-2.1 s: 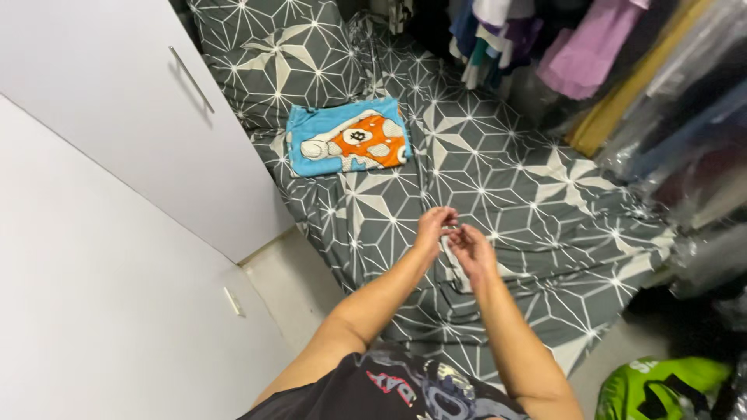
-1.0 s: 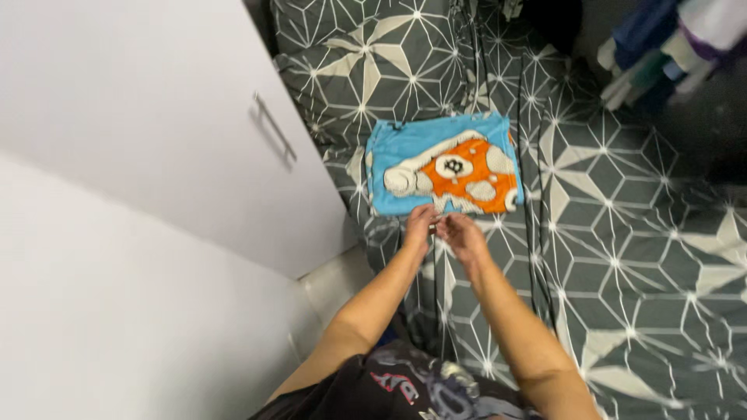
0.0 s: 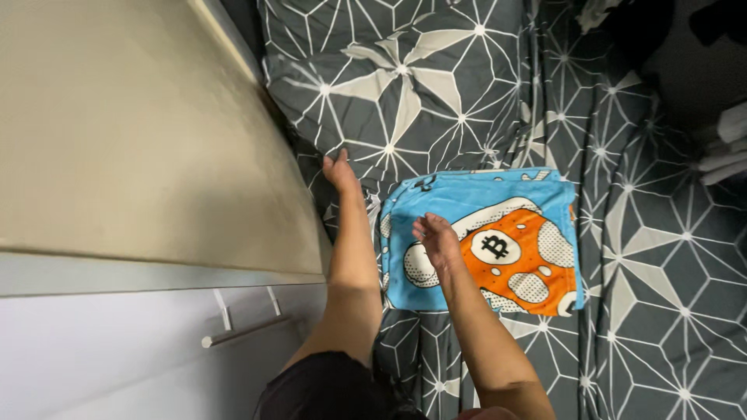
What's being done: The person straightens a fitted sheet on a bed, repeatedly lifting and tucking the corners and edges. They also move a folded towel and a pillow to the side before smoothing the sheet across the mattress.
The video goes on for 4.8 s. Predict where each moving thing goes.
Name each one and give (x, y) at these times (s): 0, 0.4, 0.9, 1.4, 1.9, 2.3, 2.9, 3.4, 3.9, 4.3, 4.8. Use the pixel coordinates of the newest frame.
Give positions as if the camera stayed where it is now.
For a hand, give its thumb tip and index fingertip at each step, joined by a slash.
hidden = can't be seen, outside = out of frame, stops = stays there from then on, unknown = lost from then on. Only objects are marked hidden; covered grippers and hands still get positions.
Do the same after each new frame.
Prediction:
gray patterned pillow with cream strip: (397, 103) (455, 147) (520, 255) (561, 296) outside outside outside outside hidden hidden hidden
left hand: (342, 135)/(328, 130) (435, 250)/(424, 249) (416, 209)/(413, 204) (499, 223)/(477, 212) (580, 415)/outside outside outside outside outside outside outside
right hand: (428, 208)/(424, 206) (563, 195)/(528, 186) (549, 252)/(559, 243) (579, 303)/(586, 288) outside outside outside outside unknown

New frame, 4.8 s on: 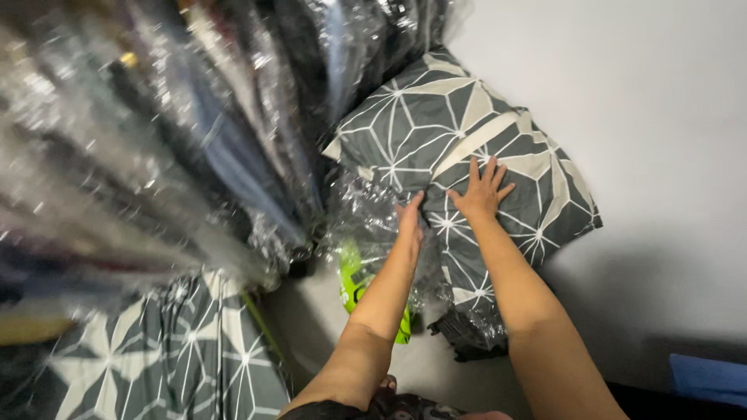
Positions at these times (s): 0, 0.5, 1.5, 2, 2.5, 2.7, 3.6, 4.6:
gray patterned pillow with cream strip: (473, 169) (488, 261) stops
left hand: (422, 184)/(398, 184) (335, 259)/(342, 250) outside outside outside outside outside outside
right hand: (443, 192)/(474, 152) (338, 269)/(348, 247) outside outside outside outside outside outside

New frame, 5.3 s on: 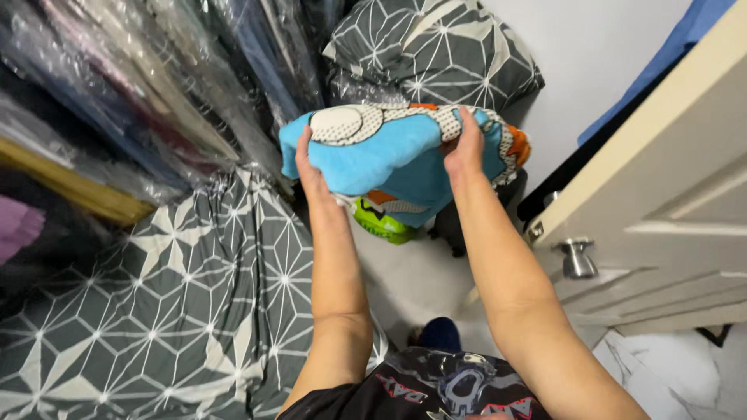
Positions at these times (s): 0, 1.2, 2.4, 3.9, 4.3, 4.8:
folded blue and orange towel: (397, 157) (441, 53) (430, 46) hidden hidden hidden
left hand: (308, 128)/(327, 115) (432, 32)/(417, 11) (288, 210)/(290, 208) outside outside outside
right hand: (465, 100)/(454, 99) (428, 66)/(454, 44) (342, 196)/(347, 196) outside outside outside

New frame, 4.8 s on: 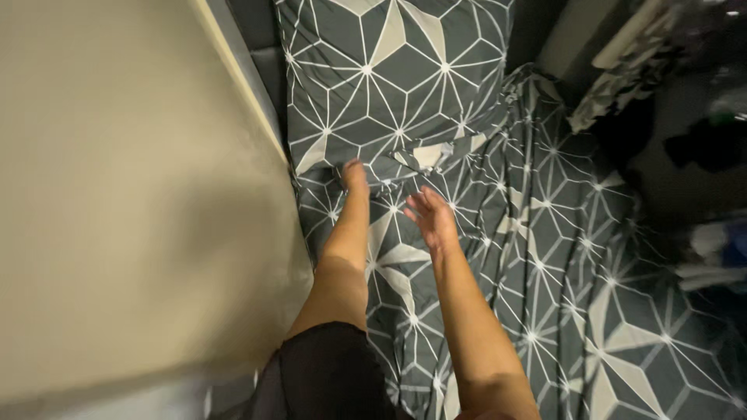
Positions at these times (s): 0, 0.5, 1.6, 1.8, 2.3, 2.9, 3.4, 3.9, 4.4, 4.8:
large gray patterned pillow: (394, 70) (395, 84) (436, 156) (462, 181) (532, 308) (539, 293) stops
gray patterned pillow with wide cream opening: (426, 157) (426, 157) (426, 157) (426, 157) (426, 157) (400, 121) (398, 115) (421, 224) (429, 231) (527, 326)
left hand: (359, 146)/(360, 147) (321, 133)/(271, 127) (325, 150)/(349, 157) (380, 175)/(387, 184) (504, 299)/(505, 266) (364, 180)/(335, 181) (387, 165)/(385, 177) (411, 210)/(415, 213) (362, 206)/(375, 210) (424, 304)/(442, 311)
right hand: (425, 185)/(419, 180) (420, 198)/(412, 196) (485, 230)/(484, 229) (508, 276)/(512, 276) (540, 403)/(547, 408) (431, 274)/(445, 253) (436, 250)/(443, 239) (455, 250)/(447, 260) (454, 252)/(461, 244) outside/(573, 406)

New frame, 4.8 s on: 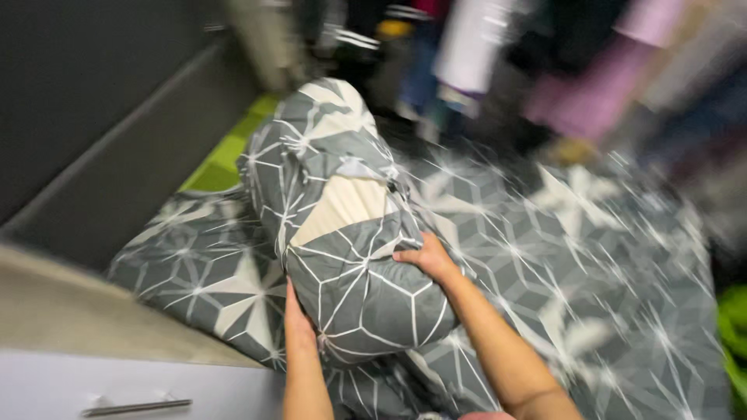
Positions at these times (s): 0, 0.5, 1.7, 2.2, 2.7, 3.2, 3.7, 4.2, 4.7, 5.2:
gray patterned pillow with wide cream opening: (344, 228) (578, 323) outside outside outside outside outside outside outside outside
left hand: (288, 275)/(311, 272) (478, 292)/(497, 300) outside outside outside outside outside outside outside outside/(735, 296)
right hand: (395, 257)/(395, 242) (584, 338)/(587, 321) outside outside unknown

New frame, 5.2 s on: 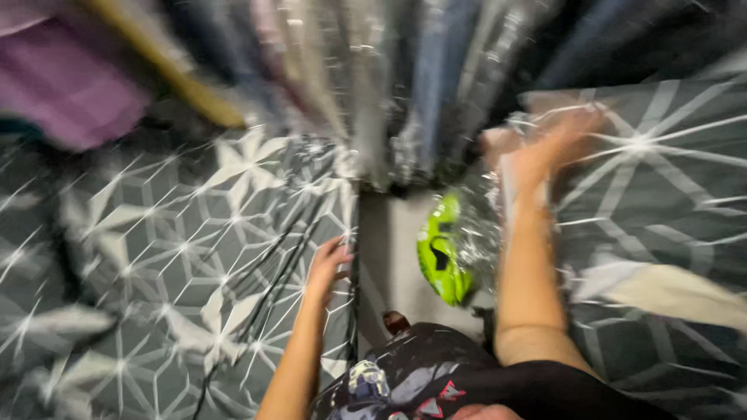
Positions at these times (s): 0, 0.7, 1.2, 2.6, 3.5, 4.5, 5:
folded blue and orange towel: (587, 214) (587, 214) (587, 214) (580, 179) (555, 189) stops
gray patterned pillow with wide cream opening: (648, 233) (666, 280) (649, 254) (708, 180) (746, 183) (731, 183) (718, 191)
left hand: (344, 251)/(341, 239) (588, 264)/(552, 217) (518, 220)/(509, 211) (641, 225)/(632, 212) (700, 180)/(700, 147) (570, 165)/(562, 117) (570, 165)/(558, 116)
right hand: (488, 130)/(557, 89) (562, 165)/(601, 119) (697, 282)/(730, 292) (698, 88)/outside (691, 190)/(736, 160) (670, 177)/outside (650, 176)/(738, 122)

